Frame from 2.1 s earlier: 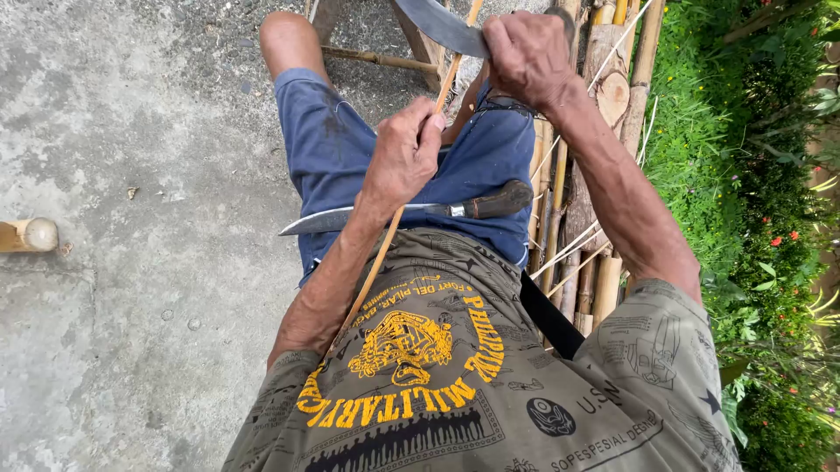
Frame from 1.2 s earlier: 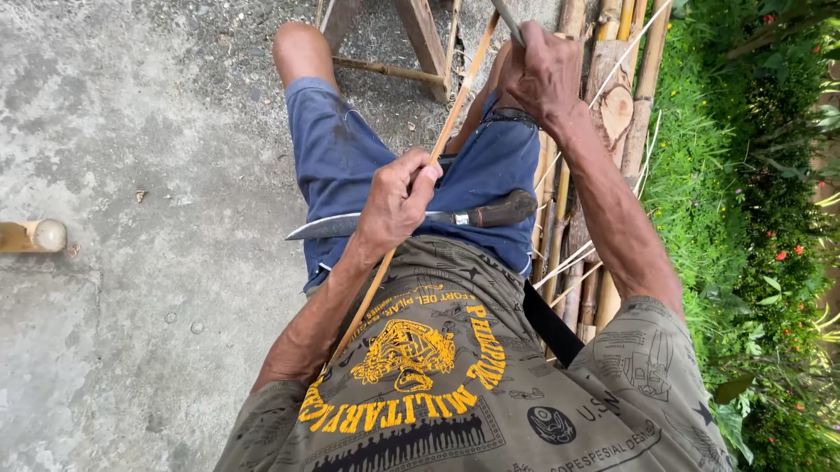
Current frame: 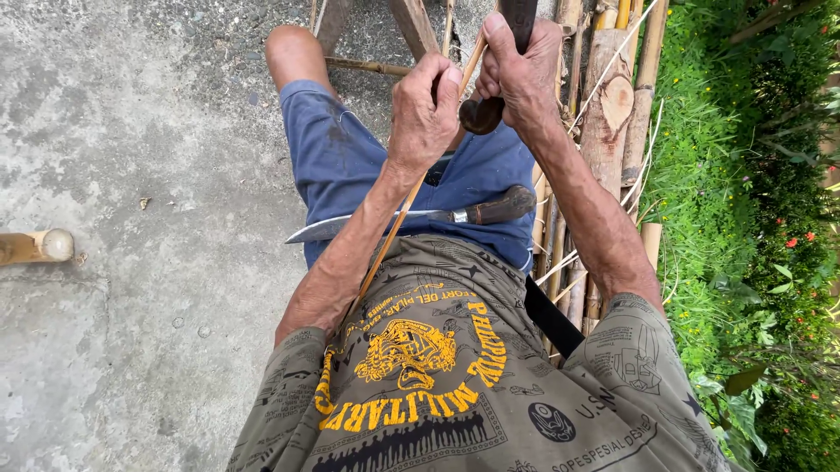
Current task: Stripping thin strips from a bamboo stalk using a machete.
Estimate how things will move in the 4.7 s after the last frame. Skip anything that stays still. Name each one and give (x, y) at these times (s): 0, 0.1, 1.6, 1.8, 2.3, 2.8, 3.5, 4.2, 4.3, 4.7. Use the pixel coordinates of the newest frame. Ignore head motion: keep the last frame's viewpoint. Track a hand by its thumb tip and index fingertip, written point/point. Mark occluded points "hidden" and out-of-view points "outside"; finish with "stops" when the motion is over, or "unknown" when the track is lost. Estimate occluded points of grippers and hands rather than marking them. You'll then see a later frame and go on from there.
long thin bamboo strip: (417, 184) (416, 184) (430, 204) (436, 191) (434, 146) (405, 187) (410, 196) (415, 183) (417, 183) (422, 175)
curved machete with dark handle: (514, 26) (514, 26) (610, 51) (572, 74) (517, 40) (462, 58) (461, 52) (496, 28) (482, 43) (499, 26)
thin bamboo sliver: hidden hidden (302, 166) (301, 96) hidden hidden hidden hidden hidden hidden
left hand: (456, 66)/(454, 76) (453, 66)/(449, 78) (313, 187)/(327, 203) (299, 115)/(326, 113) (465, 106)/(466, 98) (436, 110)/(442, 135) (433, 124)/(438, 139) (427, 150)/(432, 172) (428, 157)/(433, 179) (405, 210)/(412, 231)
right hand: (490, 19)/(484, 47) (489, 21)/(483, 50) outside outside/(611, 16) (494, 24)/(490, 57) (466, 64)/(477, 67) (487, 54)/(488, 67) (497, 32)/(503, 49) (479, 45)/(480, 46) (480, 26)/(482, 48)

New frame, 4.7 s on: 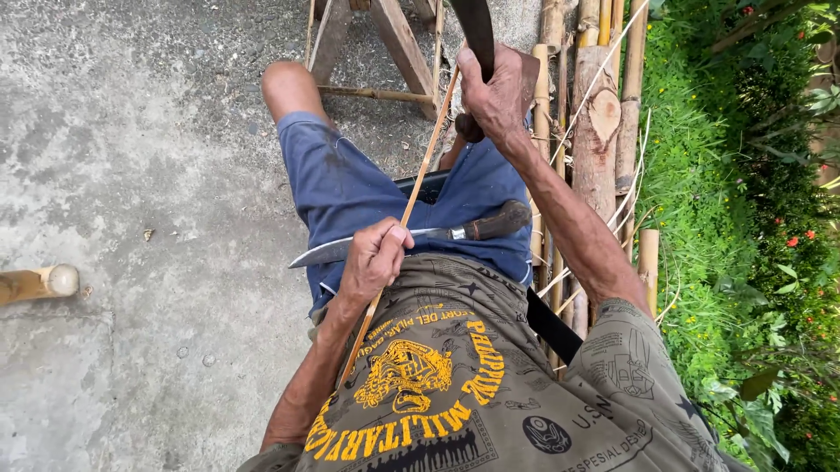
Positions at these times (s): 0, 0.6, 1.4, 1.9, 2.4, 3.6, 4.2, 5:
long thin bamboo strip: (415, 194) (405, 203) (402, 206) (404, 198) (364, 199) (318, 158) (324, 158) (316, 146)
curved machete with dark handle: (480, 52) (441, 94) (445, 91) (464, 83) (491, 39) outside outside outside
left hand: (400, 228)/(408, 248) (432, 134)/(438, 152) (422, 149)/(430, 167) (420, 149)/(430, 168) (369, 155)/(381, 169) (313, 121)/(323, 128) (322, 122)/(331, 128) (315, 113)/(331, 120)
right hand: (463, 53)/(466, 73) (460, 104)/(460, 93) (469, 84)/(467, 92) (483, 73)/(487, 85) (489, 39)/(495, 51) outside outside outside

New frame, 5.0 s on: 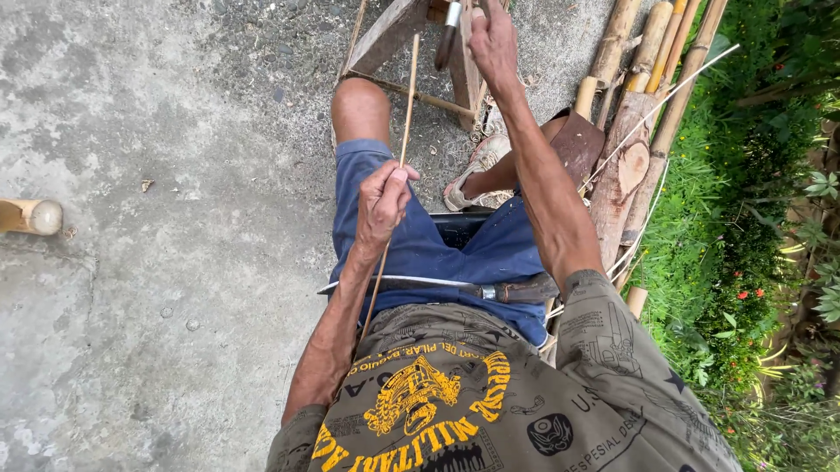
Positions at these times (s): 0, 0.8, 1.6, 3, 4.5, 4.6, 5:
long thin bamboo strip: (395, 203) (451, 301) (398, 299) (497, 226) (505, 245) (507, 243) (498, 261)
long machete with knobbed wooden handle: (449, 285) (449, 285) (477, 242) (540, 146) (536, 155) stops
left hand: (402, 170)/(417, 180) (441, 327)/(443, 341) (416, 268)/(415, 287) (548, 173)/(539, 186) (543, 212)/(533, 216) (542, 216)/(532, 219) (517, 248)/(508, 252)
right hand: (484, 13)/outside (585, 170)/(557, 181) (510, 307)/(514, 301) (580, 193)/(595, 180) unknown

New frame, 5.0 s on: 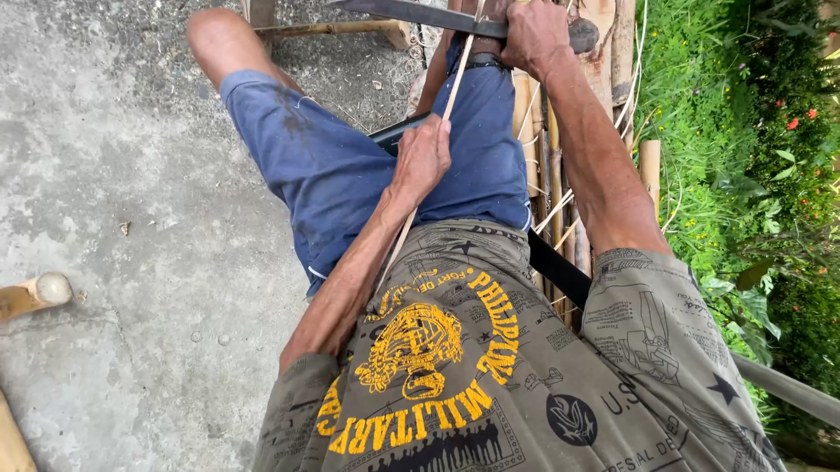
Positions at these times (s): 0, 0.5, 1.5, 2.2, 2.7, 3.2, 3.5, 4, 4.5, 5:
long thin bamboo strip: (436, 147) (397, 220) (436, 95) (445, 87) (443, 105) (449, 99) (450, 93) (449, 90) (450, 102) (449, 125)
long machete with knobbed wooden handle: (466, 24) (484, 18) (642, 5) (470, 12) (462, 27) (483, 18) (455, 21) (463, 9) (465, 19) (488, 4)
left hand: (448, 123)/(443, 134) (376, 266)/(377, 265) (456, 50)/(448, 66) (463, 42)/(456, 53) (462, 56)/(460, 65) (467, 57)/(461, 61) (464, 43)/(459, 53) (464, 43)/(459, 55) (465, 47)/(460, 58) (458, 86)/(453, 92)
right hand: (508, 50)/(519, 34) (519, 32)/(529, 29) outside/(626, 4) (478, 31)/(501, 31) (474, 39)/(496, 35) (486, 27)/(501, 26) (481, 31)/(505, 18) (505, 39)/(513, 14) (493, 44)/(503, 20) (506, 28)/(513, 13)

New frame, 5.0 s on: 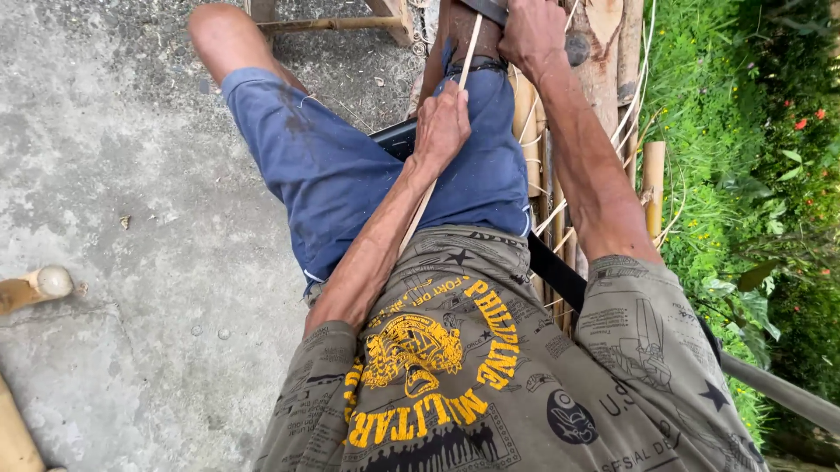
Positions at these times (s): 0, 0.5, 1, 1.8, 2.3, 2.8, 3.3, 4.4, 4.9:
long thin bamboo strip: (449, 131) (449, 110) (444, 124) (429, 153) (365, 192) (383, 135) (396, 140) (435, 122) (442, 98)
long machete with knobbed wooden handle: (488, 10) (466, 29) (458, 31) (462, 13) (521, 21) (539, 20) (554, 24) (552, 21) (453, 25)
left hand: (457, 93)/(453, 98) (463, 63)/(459, 71) (459, 76)/(456, 86) (425, 164)/(422, 172) (354, 265)/(353, 269) (384, 136)/(381, 147) (398, 149)/(396, 159) (442, 117)/(430, 138) (460, 54)/(452, 65)
right hand: (506, 34)/(513, 19) (491, 52)/(499, 34) (489, 53)/(496, 37) (498, 42)/(503, 26) (516, 36)/(518, 17) (519, 19)/(525, 19) (544, 41)/(552, 34) (541, 8)/(528, 22) (472, 38)/(496, 26)

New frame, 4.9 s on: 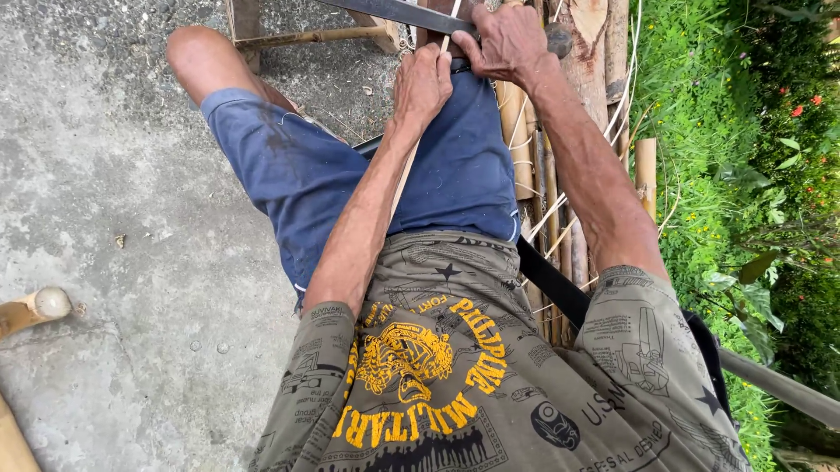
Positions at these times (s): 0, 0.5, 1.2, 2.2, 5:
long thin bamboo strip: (430, 98) (433, 107) (428, 123) (369, 190) (425, 163)
long machete with knobbed wooden handle: (440, 21) (443, 27) (455, 24) (510, 5) hidden
left hand: (448, 53)/(439, 64) (448, 65)/(444, 74) (447, 83)/(440, 86) (359, 265)/(353, 275) (390, 206)/(407, 210)
right hand: (460, 35)/(485, 22) (464, 37)/(493, 34) (465, 40)/(494, 45) (497, 21)/(506, 32) unknown

